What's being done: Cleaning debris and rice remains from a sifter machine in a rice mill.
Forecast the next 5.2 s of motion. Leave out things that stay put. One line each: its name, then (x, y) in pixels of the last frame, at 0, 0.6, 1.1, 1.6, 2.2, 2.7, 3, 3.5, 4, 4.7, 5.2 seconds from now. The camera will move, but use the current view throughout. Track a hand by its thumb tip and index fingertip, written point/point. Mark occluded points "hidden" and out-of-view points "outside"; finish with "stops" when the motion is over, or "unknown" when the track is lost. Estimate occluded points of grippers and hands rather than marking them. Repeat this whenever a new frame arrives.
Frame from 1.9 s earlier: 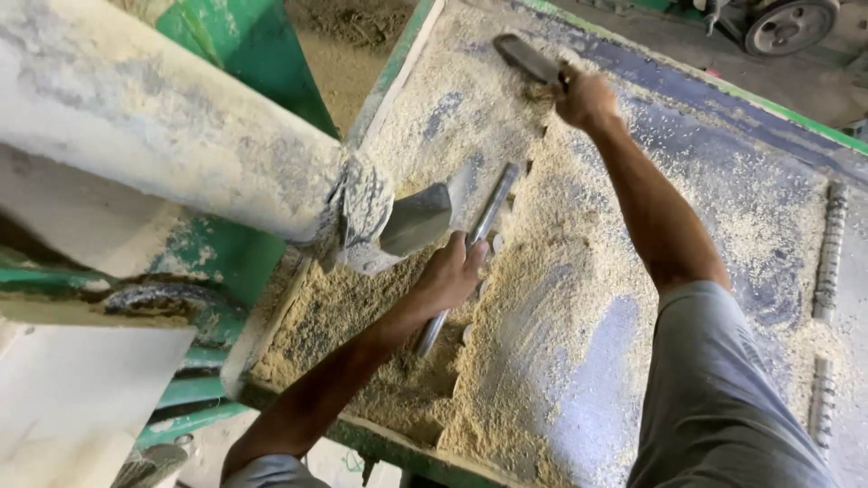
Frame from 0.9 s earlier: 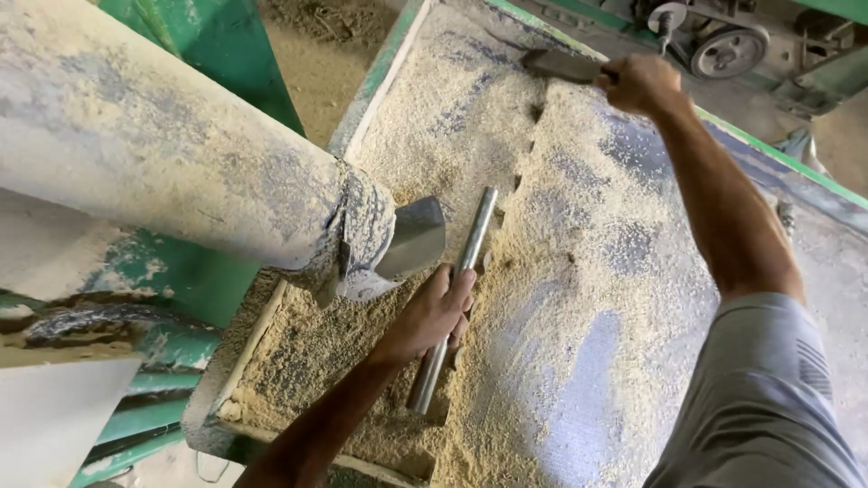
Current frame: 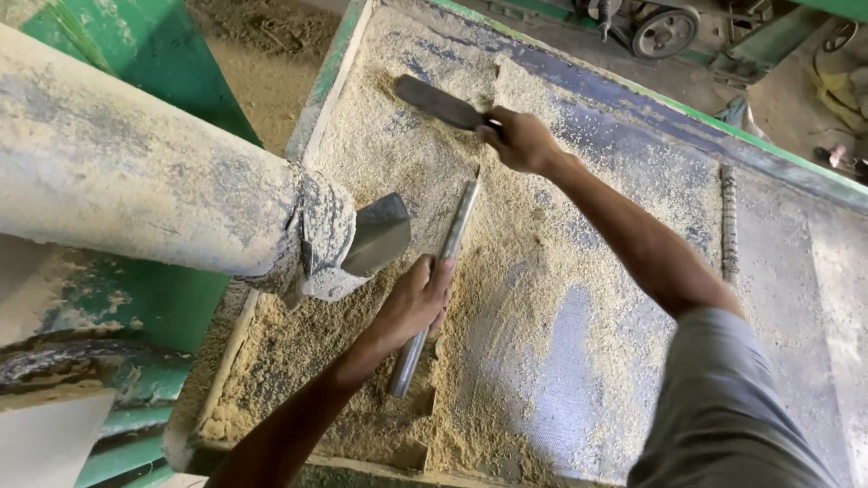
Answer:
wooden hand brush: (450, 110) (564, 276) (547, 227) (526, 245) (520, 284) (517, 394) (554, 338) (543, 340) (609, 310) (612, 439) (607, 293)
shiny metal tube: (435, 287) (435, 292) (436, 288) (436, 288) (443, 293) (452, 299) (460, 304) (469, 304) (493, 311) (527, 341) (511, 341)
left hand: (448, 265)/(447, 282) (449, 269)/(451, 288) (450, 268)/(449, 283) (446, 272)/(447, 288) (455, 278)/(458, 290) (469, 281)/(465, 295) (478, 293)/(469, 311) (491, 293)/(484, 310) (508, 296)/(506, 310) (546, 331)/(540, 341) (529, 323)/(521, 339)
right hand: (480, 128)/(479, 127) (595, 305)/(597, 305) (563, 261)/(561, 247) (555, 265)/(560, 251) (547, 307)/(554, 286) (564, 388)/(578, 371) (595, 372)/(607, 386) (574, 371)/(572, 353) (643, 339)/(641, 341) (656, 428)/(633, 419) (640, 327)/(639, 305)

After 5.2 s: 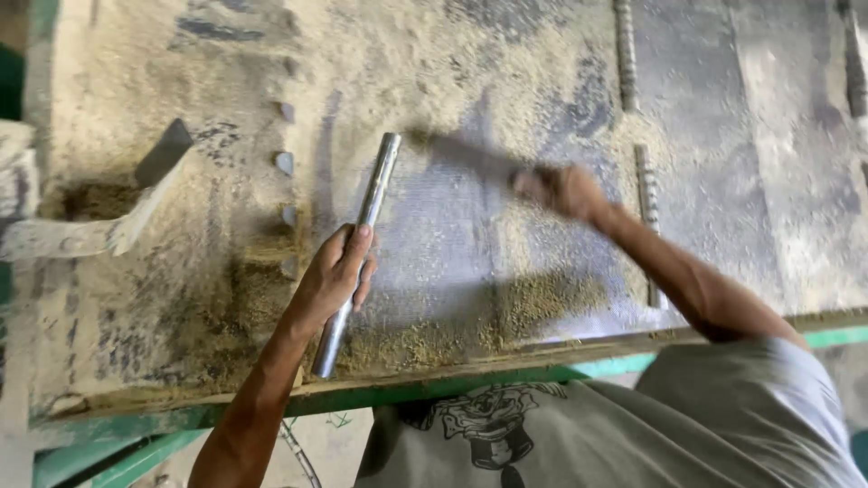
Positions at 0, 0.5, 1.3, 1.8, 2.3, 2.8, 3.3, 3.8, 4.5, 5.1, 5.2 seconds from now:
wooden hand brush: (488, 163) (511, 52) (477, 77) (500, 70) (506, 83) (484, 144) (475, 173) (466, 227) (441, 282) (417, 284) (423, 324)
shiny metal tube: (357, 255) (346, 259) (335, 255) (329, 255) (326, 247) (330, 252) (331, 240) (381, 243) (347, 264) (347, 260) (364, 301)
left hand: (362, 230)/(376, 248) (347, 231)/(366, 249) (339, 232)/(360, 247) (332, 232)/(352, 246) (329, 228)/(350, 243) (330, 228)/(351, 245) (330, 222)/(348, 241) (399, 241)/(391, 243) (364, 272)/(359, 277) (365, 265)/(349, 262) (387, 295)/(368, 293)
right hand: (523, 187)/(530, 163) (525, 79)/(548, 102) (503, 118)/(507, 123) (529, 125)/(520, 109) (523, 144)/(522, 132) (521, 176)/(510, 149) (510, 216)/(501, 183) (505, 271)/(497, 250) (490, 291)/(492, 284) (442, 292)/(440, 273) (440, 330)/(424, 293)

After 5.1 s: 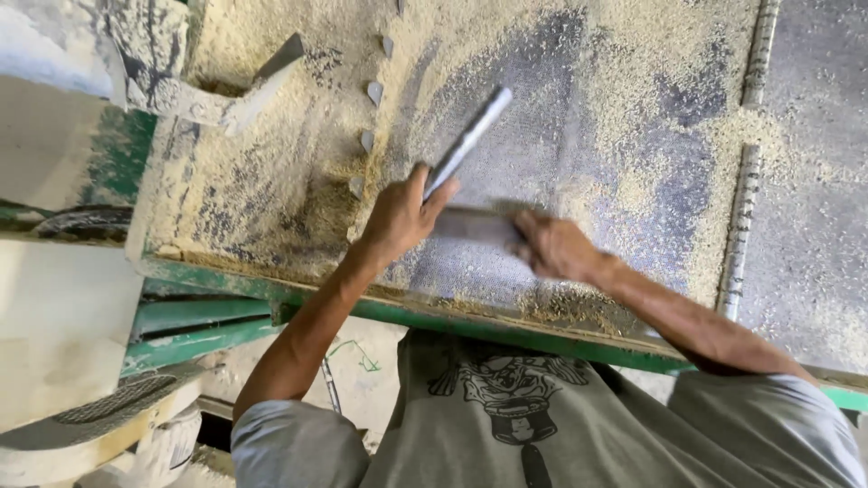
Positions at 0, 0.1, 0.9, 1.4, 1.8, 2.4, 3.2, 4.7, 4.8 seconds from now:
wooden hand brush: (488, 228) (485, 261) (474, 74) (401, 132) (451, 12) outside outside outside outside
shiny metal tube: (434, 180) (437, 223) (447, 235) (455, 231) (457, 228) (462, 226) (456, 215) (458, 220) (454, 222)
left hand: (449, 187)/(434, 184) (460, 222)/(443, 219) (475, 248)/(453, 229) (477, 247)/(455, 234) (478, 241)/(455, 228) (481, 239)/(460, 229) stops
right hand: (510, 241)/(512, 225) (500, 269)/(494, 234) (496, 92)/(513, 85) (422, 131)/(397, 115) (461, 23)/(455, 0) outside (500, 9)/outside outside outside

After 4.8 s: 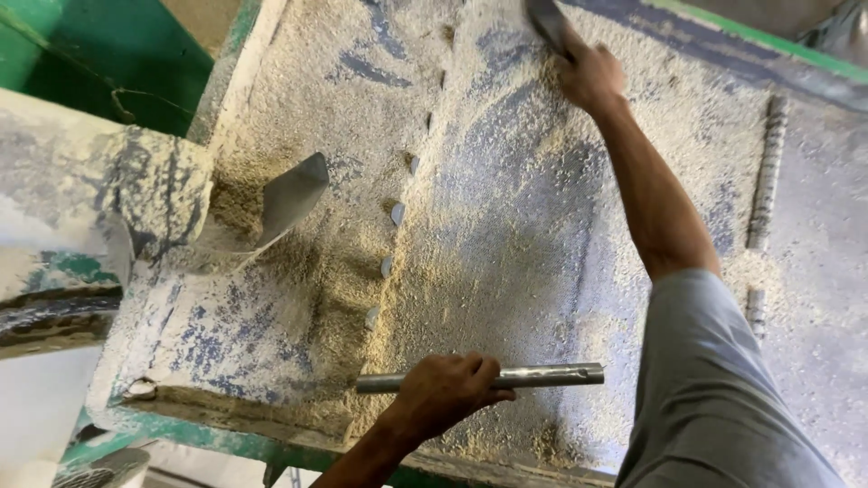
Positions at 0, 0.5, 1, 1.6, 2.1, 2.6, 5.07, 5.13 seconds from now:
wooden hand brush: (555, 30) (507, 46) (676, 77) (694, 145) (594, 249) (639, 430) (600, 474) (608, 436)
shiny metal tube: (480, 378) (491, 381) (485, 375) (492, 399) (495, 398) (501, 426) (549, 412) (552, 427)
left hand: (510, 399)/(487, 379) (517, 403)/(494, 382) (515, 397)/(490, 378) (525, 416)/(498, 387) (524, 429)/(504, 391) (532, 458)/(505, 421) (555, 430)/(541, 402) (563, 444)/(551, 408)
right hand: (564, 58)/(562, 34) (519, 71)/(514, 31) (674, 100)/(674, 74) (683, 174)/(677, 166) (627, 282)/(630, 254) (624, 416)/(612, 405) outside/(614, 460) (632, 465)/(621, 434)

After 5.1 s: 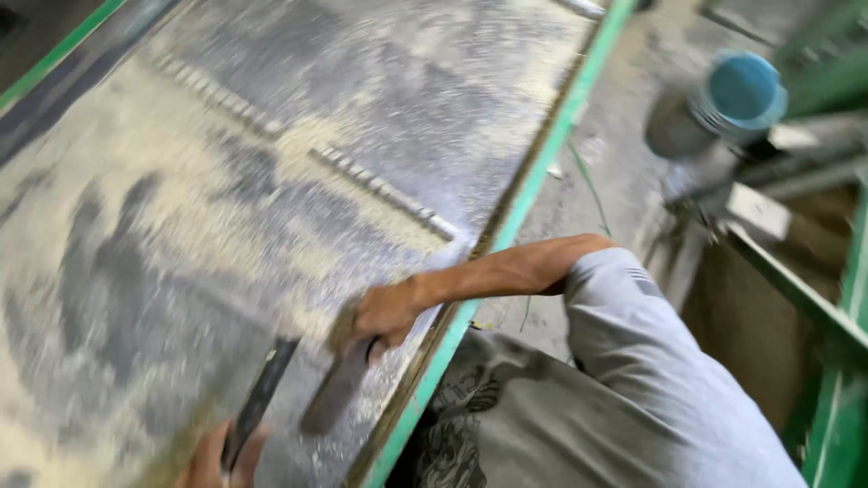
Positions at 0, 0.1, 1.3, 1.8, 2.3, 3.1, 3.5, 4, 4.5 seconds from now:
wooden hand brush: (340, 384) (322, 357) (184, 273) (103, 237) (76, 321) outside (13, 147) outside outside
shiny metal tube: (244, 427) (248, 435) (269, 441) (243, 394) (82, 399) (45, 391) (30, 407) (44, 399) (95, 352)
left hand: (257, 430)/(237, 429) (265, 432)/(237, 427) (293, 437)/(271, 436) (264, 379)/(250, 379) (58, 383)/(90, 378) outside/(43, 366) outside/(40, 381) outside/(49, 375) (51, 330)/(101, 328)
right hand: (374, 368)/(343, 359) (353, 345)/(336, 336) (210, 271)/(194, 255) (130, 248)/(105, 231) (106, 326)/(70, 314) outside (52, 154)/(20, 136) outside outside

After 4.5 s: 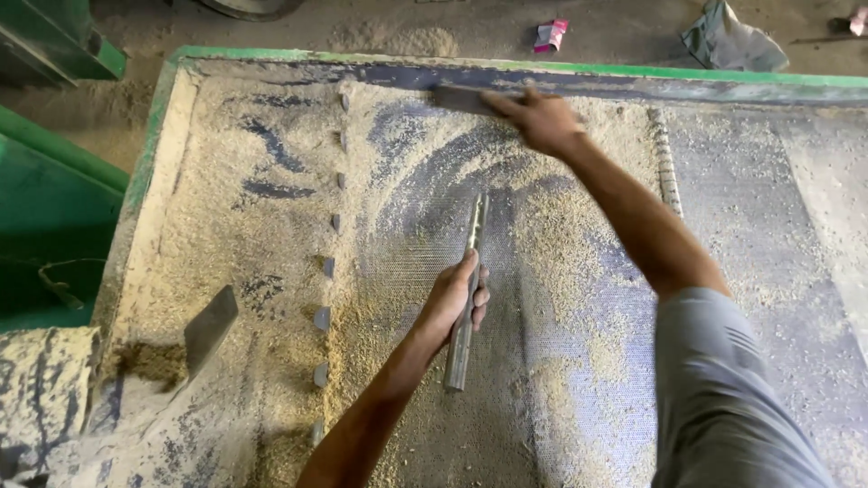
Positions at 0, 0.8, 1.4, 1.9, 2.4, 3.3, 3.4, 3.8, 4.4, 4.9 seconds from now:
wooden hand brush: (483, 102) (447, 240) (411, 232) (454, 160) (444, 149) (617, 153) (538, 200) (583, 264) (576, 304) (580, 322)
shiny metal tube: (468, 291) (427, 349) (362, 428) (406, 398) (447, 386) (441, 391) (449, 379) (456, 397) (488, 460) outside
left hand: (470, 254)/(486, 279) (425, 311)/(445, 336) (357, 386)/(384, 406) (405, 358)/(428, 381) (453, 342)/(471, 369) (449, 345)/(465, 370) (456, 341)/(471, 367) (460, 359)/(475, 394) (495, 425)/(512, 451) (504, 456)/(522, 480)
right hand: (512, 114)/(484, 95) (493, 246)/(486, 222) (452, 221)/(453, 220) (490, 193)/(466, 159) (466, 177)/(453, 157) (619, 186)/(622, 195) (591, 235)/(584, 228) (612, 295)/(610, 261) (619, 334)/(607, 313) (612, 354)/(611, 320)

